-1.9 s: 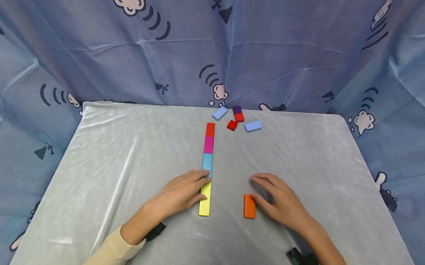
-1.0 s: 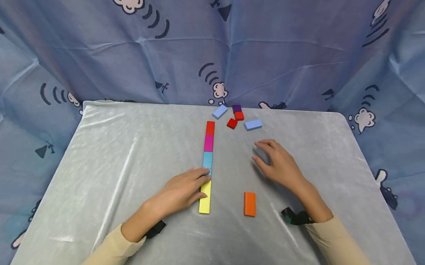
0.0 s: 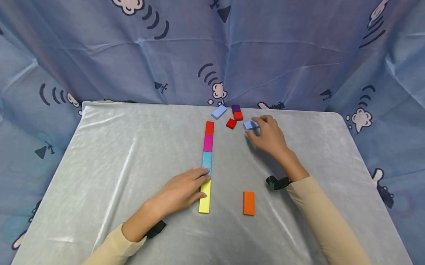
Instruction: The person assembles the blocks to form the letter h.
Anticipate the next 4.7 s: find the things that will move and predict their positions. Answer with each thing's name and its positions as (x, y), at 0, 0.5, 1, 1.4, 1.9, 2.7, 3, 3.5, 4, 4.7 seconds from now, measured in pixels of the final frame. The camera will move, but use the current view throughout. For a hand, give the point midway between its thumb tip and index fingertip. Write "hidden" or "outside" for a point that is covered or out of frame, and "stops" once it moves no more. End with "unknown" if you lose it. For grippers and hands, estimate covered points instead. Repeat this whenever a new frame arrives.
light blue rectangular block: (251, 125) (249, 125) (249, 128) (246, 131) (248, 141) (247, 161) (247, 168) (248, 178) stops
right hand: (257, 125) (252, 126) (253, 128) (252, 130) (254, 140) (252, 161) (251, 168) (252, 178) stops

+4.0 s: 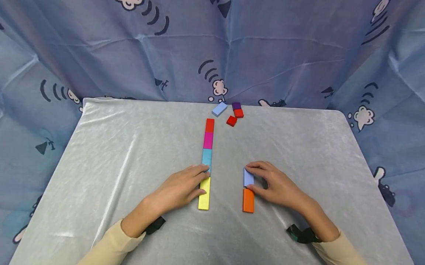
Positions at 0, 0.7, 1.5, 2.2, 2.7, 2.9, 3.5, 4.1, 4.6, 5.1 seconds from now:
right hand: (253, 177) (253, 178) (254, 185) (252, 180) (252, 175) (251, 174) (248, 166) (247, 148) (246, 132) (240, 123)

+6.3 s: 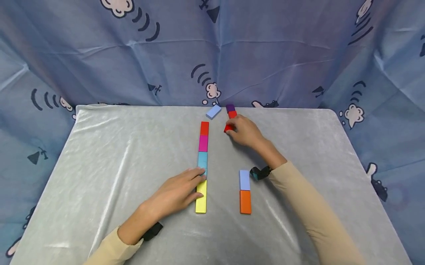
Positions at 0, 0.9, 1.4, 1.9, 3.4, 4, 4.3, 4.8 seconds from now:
small red square block: (229, 128) (235, 145) (238, 155) (242, 160) (243, 165) stops
right hand: (234, 128) (241, 145) (244, 155) (247, 160) (249, 164) (250, 174) (252, 184) (251, 187)

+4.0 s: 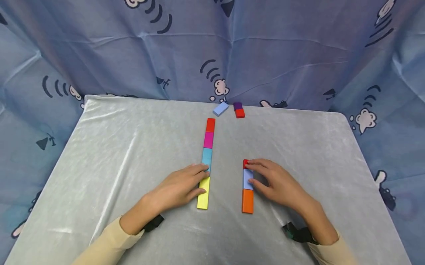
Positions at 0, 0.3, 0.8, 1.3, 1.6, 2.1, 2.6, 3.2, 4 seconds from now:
left hand: (214, 183) (214, 183) (214, 183) (214, 183) (214, 183) (215, 181) (224, 166) (221, 126) (231, 113)
right hand: (255, 174) (256, 184) (255, 187) stops

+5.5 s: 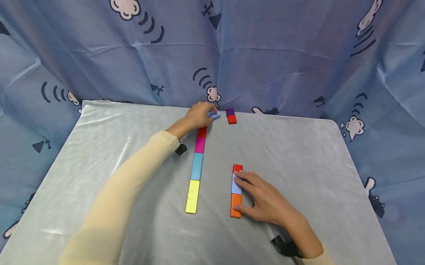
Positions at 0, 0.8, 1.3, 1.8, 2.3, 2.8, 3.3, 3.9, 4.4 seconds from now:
light blue rectangular block: (212, 116) (217, 140) (217, 155) (217, 156) (215, 155) stops
left hand: (221, 116) (225, 141) (226, 156) (228, 157) (226, 157) (225, 155) (225, 157) (227, 151) (233, 141)

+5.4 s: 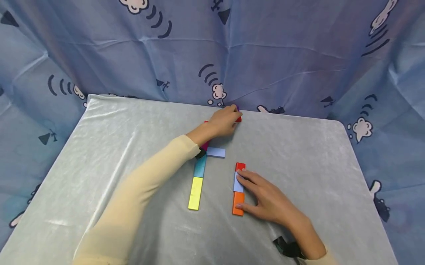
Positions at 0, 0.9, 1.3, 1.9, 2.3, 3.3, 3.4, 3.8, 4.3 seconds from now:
small red square block: (238, 119) (237, 122) (236, 124) (233, 135) (232, 143) (230, 154) stops
left hand: (246, 120) (244, 125) (243, 128) (242, 136) (243, 144) (241, 155) stops

